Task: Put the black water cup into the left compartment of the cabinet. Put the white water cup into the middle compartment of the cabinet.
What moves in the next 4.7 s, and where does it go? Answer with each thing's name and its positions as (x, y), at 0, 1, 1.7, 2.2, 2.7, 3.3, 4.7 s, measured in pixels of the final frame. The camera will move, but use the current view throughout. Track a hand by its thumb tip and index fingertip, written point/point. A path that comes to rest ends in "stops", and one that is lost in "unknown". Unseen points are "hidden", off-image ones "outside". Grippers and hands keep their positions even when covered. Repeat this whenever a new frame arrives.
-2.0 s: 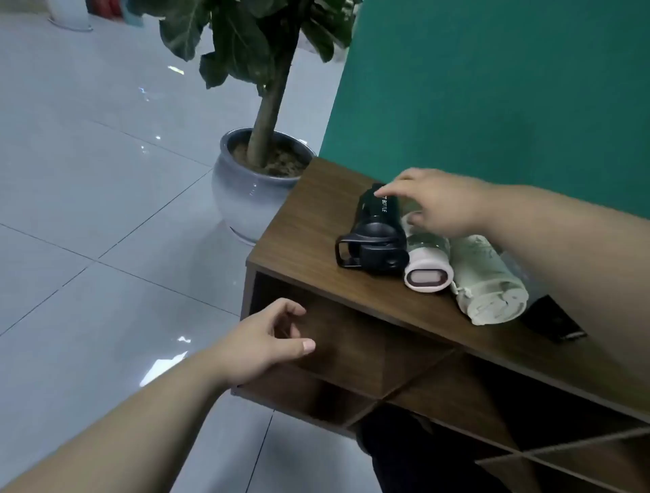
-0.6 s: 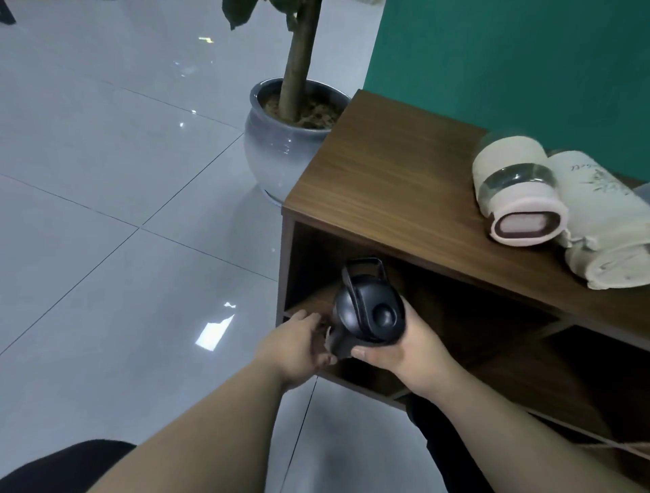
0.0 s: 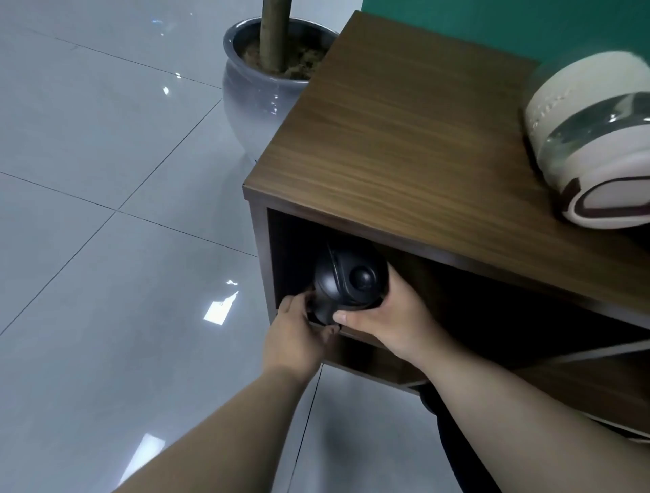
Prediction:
glass cup with white sleeve and pink lid: (594, 137) (594, 137) (594, 137) (594, 137) (593, 107) (552, 367) (437, 315)
left hand: (332, 324)/(315, 300) (317, 321)/(308, 291) (318, 356)/(306, 332) (468, 447)/(431, 415) (470, 402)/(451, 380) (413, 436)/(411, 388) (428, 349)/(402, 307)
right hand: (338, 323)/(351, 266) (317, 310)/(364, 273) (379, 363)/(375, 310) outside (567, 154)/outside outside (444, 329)/(470, 279)

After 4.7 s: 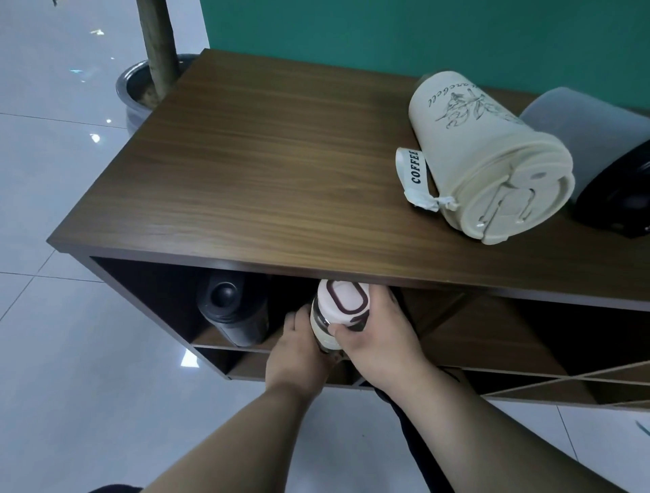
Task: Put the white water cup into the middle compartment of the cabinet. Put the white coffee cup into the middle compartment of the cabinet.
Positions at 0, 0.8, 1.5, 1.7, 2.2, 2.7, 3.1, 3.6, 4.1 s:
white coffee cup with strap: (487, 155) (487, 155) (487, 155) (487, 155) (483, 131) (497, 245) (639, 467) (484, 330) (468, 324)
left hand: (341, 347)/(315, 312) (325, 345)/(303, 297) (329, 390)/(330, 353) (363, 399)/(352, 369) (394, 380)/(393, 354) (403, 369)/(401, 351) (439, 455)/(432, 379) (479, 382)/(446, 326) (470, 358)/(432, 331)
right hand: (333, 326)/(350, 274) (314, 326)/(357, 276) (362, 364)/(399, 280) (419, 386)/(443, 308) (431, 180)/(608, 124) (565, 328)/(649, 201) outside (505, 347)/(520, 330) (472, 333)/(490, 302)

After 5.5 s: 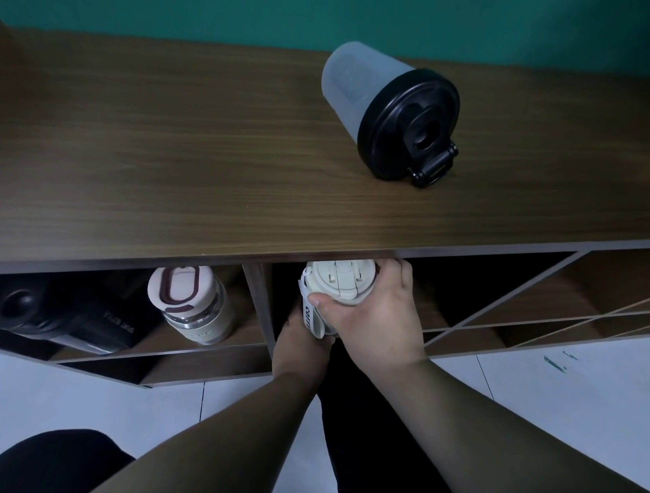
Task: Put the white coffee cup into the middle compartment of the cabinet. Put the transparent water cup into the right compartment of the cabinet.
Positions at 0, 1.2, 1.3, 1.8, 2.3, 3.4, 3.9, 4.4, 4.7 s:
translucent shaker cup with black lid: (390, 112) (390, 112) (390, 112) (390, 112) (384, 102) (454, 332) (416, 290) (425, 292) (422, 293)
left hand: (334, 324)/(317, 304) (322, 375)/(314, 340) (322, 377)/(320, 343) (325, 381)/(322, 367) (316, 361)/(318, 355) (440, 371)/(413, 310) (410, 318)/(395, 297) (408, 317)/(385, 282) (406, 318)/(382, 292)
right hand: (311, 299)/(364, 259) (394, 325)/(393, 272) (411, 330)/(404, 285) (385, 181)/(497, 109) (344, 126)/(452, 91) (465, 375)/(501, 306) (413, 303)/(453, 258) (416, 309)/(466, 252) (415, 317)/(431, 279)

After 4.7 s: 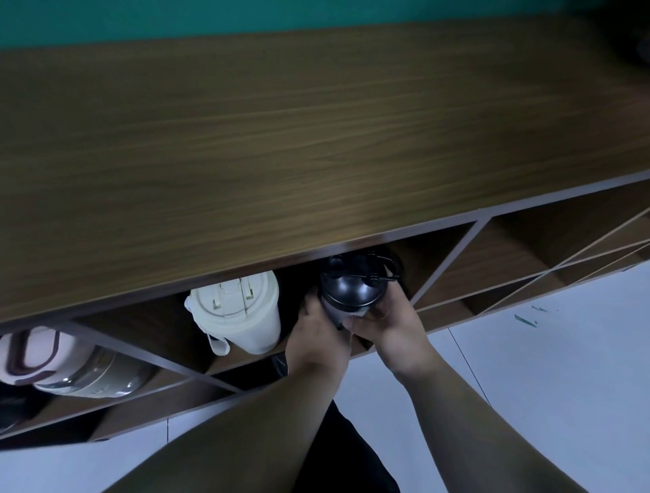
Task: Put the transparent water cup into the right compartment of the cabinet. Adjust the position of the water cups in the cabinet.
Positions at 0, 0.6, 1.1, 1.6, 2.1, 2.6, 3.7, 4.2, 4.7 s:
left hand: (344, 317)/(318, 293) (344, 318)/(321, 295) (343, 321)/(323, 294) (340, 316)/(318, 293) (340, 316)/(320, 293) (345, 326)/(317, 290) (259, 351)/(234, 312) (250, 337)/(233, 309) (252, 345)/(235, 312)
right hand: (338, 320)/(356, 273) (325, 317)/(361, 276) (340, 325)/(356, 275) (330, 322)/(361, 282) (330, 323)/(360, 281) (335, 339)/(353, 284) (174, 326)/(235, 274) (202, 316)/(242, 277) (183, 332)/(242, 281)

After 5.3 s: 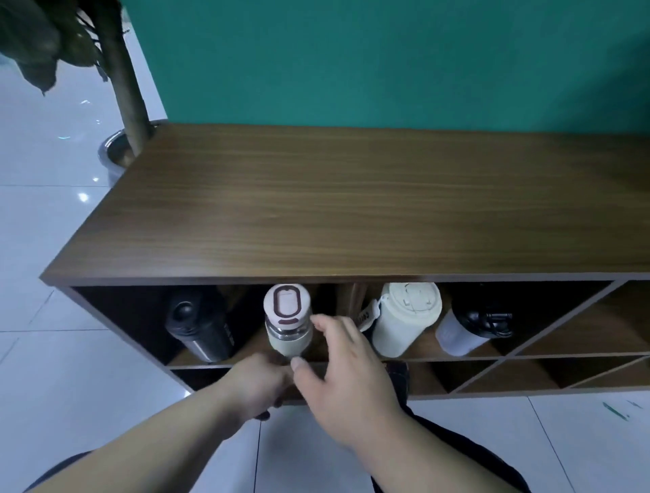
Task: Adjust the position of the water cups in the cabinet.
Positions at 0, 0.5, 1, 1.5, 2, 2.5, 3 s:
black water cup: (199, 326) (199, 326) (199, 326) (199, 326) (199, 326) (216, 323) (220, 323)
glass cup with white sleeve and pink lid: (288, 319) (286, 316) (284, 315) (284, 314) (265, 316) stops
left hand: (302, 378)/(309, 377) (293, 352)/(260, 307) (290, 344)/(282, 309) (292, 344)/(278, 320) (266, 370)/(265, 364) (201, 351)/(179, 330) (200, 338)/(181, 330)
right hand: (293, 356)/(307, 311) (265, 318)/(290, 295) (271, 321)/(287, 297) (274, 324)/(286, 298) (238, 344)/(257, 294) (171, 339)/(205, 289) (183, 332)/(200, 284)

